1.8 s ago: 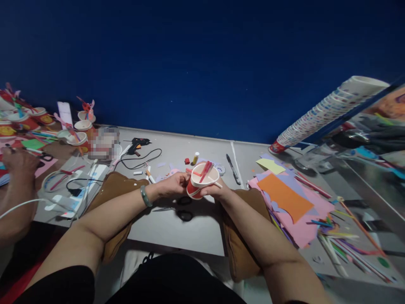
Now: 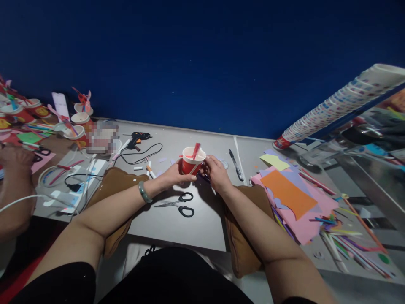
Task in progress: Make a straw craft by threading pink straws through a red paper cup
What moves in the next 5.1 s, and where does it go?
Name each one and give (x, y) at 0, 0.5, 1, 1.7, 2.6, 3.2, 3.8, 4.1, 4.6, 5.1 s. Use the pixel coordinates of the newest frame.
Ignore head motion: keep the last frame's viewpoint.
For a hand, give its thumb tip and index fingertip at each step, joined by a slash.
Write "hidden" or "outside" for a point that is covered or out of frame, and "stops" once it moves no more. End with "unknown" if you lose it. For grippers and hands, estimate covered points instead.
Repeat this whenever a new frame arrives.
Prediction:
red paper cup with pink straws: (193, 161) (192, 163) (190, 166) (190, 168) (190, 179) (184, 178) (187, 167) (190, 165) (188, 175) (193, 181)
left hand: (198, 178)/(196, 163) (182, 158)/(181, 164) (184, 163)/(177, 167) (184, 158)/(181, 167) (186, 167)/(186, 169) (181, 158)/(179, 165) (178, 151)/(178, 161) (181, 161)/(177, 167) (183, 168)/(181, 170) (187, 176)/(189, 165)
right hand: (205, 154)/(205, 163) (204, 155)/(205, 164) (198, 159)/(204, 168) (199, 164)/(208, 170) (196, 167)/(206, 173) (195, 166)/(200, 173) (198, 159)/(204, 168) (198, 160)/(205, 169) (194, 164)/(205, 172) (194, 168)/(204, 172)

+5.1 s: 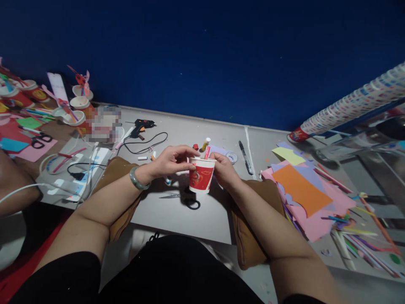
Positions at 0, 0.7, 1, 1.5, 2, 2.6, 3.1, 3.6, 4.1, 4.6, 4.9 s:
red paper cup with pink straws: (202, 175) (200, 170) (200, 169) (200, 170) (203, 174) (196, 167) (197, 176) (197, 182) (198, 173) (190, 187) (192, 183)
left hand: (197, 169)/(198, 158) (196, 163)/(195, 155) (195, 163)/(193, 153) (194, 164)/(195, 158) (195, 168)/(191, 167) (184, 154)/(184, 155) (185, 162)/(184, 163) (187, 166)/(186, 168) (190, 154)/(186, 159) (188, 165)/(180, 168) (187, 161)/(182, 167)
right hand: (202, 160)/(213, 165) (206, 154)/(213, 163) (207, 154)/(213, 161) (208, 154)/(212, 162) (208, 155)/(211, 163) (216, 157)/(213, 157) (218, 160)/(214, 162) (215, 164)/(206, 163) (213, 160)/(208, 166) (204, 174)/(204, 177) (206, 170)/(205, 174)

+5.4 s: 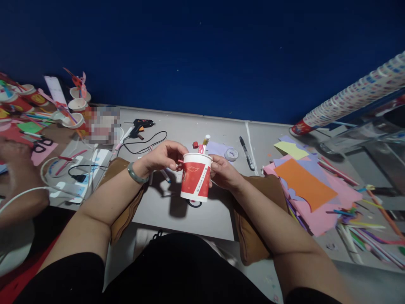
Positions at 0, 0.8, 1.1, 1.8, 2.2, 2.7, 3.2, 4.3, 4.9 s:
red paper cup with pink straws: (196, 177) (197, 159) (197, 158) (199, 164) (199, 165) (199, 164) (196, 160) (206, 149) (204, 152)
left hand: (177, 170)/(186, 159) (190, 178)/(201, 146) (198, 181)/(203, 159) (200, 185)/(206, 161) (202, 186)/(210, 156) (201, 184)/(207, 156) (200, 182)/(205, 160) (189, 147)/(189, 141) (190, 149)/(190, 148)
right hand: (211, 164)/(206, 167) (201, 171)/(211, 162) (204, 167)/(209, 152) (208, 157)/(209, 158) (205, 160)/(206, 162) (205, 159)/(204, 161) (210, 159)/(207, 150) (198, 162)/(209, 141) (197, 165)/(212, 137)

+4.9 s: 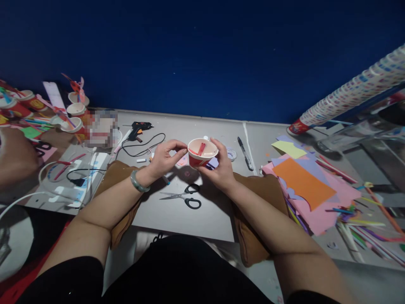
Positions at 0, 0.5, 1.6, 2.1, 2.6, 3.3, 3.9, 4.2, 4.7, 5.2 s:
red paper cup with pink straws: (202, 153) (201, 154) (201, 158) (200, 158) (199, 158) (198, 160) (198, 156) (195, 157) (190, 159) (186, 154)
left hand: (187, 150)/(187, 149) (186, 150)/(185, 151) (187, 153)/(187, 153) (185, 155)/(185, 155) (185, 155)/(183, 155) (185, 157)/(184, 156) (196, 169)/(193, 145) (201, 173)/(194, 146) (193, 154)/(190, 149) (189, 153)/(187, 146)
right hand: (195, 167)/(209, 138) (194, 167)/(208, 140) (192, 171)/(207, 142) (191, 172)/(206, 143) (191, 172)/(206, 143) (190, 172)/(204, 145) (190, 171)/(206, 141) (189, 173)/(209, 139) (201, 169)/(210, 139) (203, 145)/(211, 131)

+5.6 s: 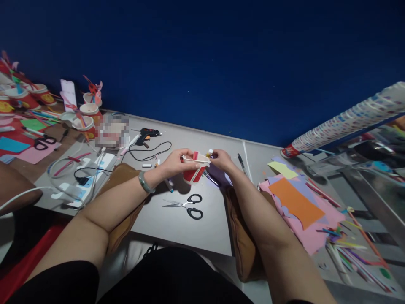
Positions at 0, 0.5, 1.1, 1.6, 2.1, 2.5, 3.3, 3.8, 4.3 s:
yellow glue stick: (209, 154) (223, 143) (217, 156) (207, 163) (208, 162) (207, 164) (212, 162) (206, 165) (211, 164)
left hand: (202, 167)/(195, 159) (202, 169)/(195, 163) (201, 169)/(198, 164) (198, 172)/(199, 167) (202, 176)/(201, 165) (198, 175)/(200, 167) stops
right hand: (205, 158)/(208, 157) (217, 147)/(215, 138) (212, 160)/(211, 155) (204, 165)/(202, 162) (203, 165)/(204, 161) (203, 166)/(202, 162) (210, 165)/(212, 162) (203, 165)/(203, 163) (206, 165)/(209, 162)

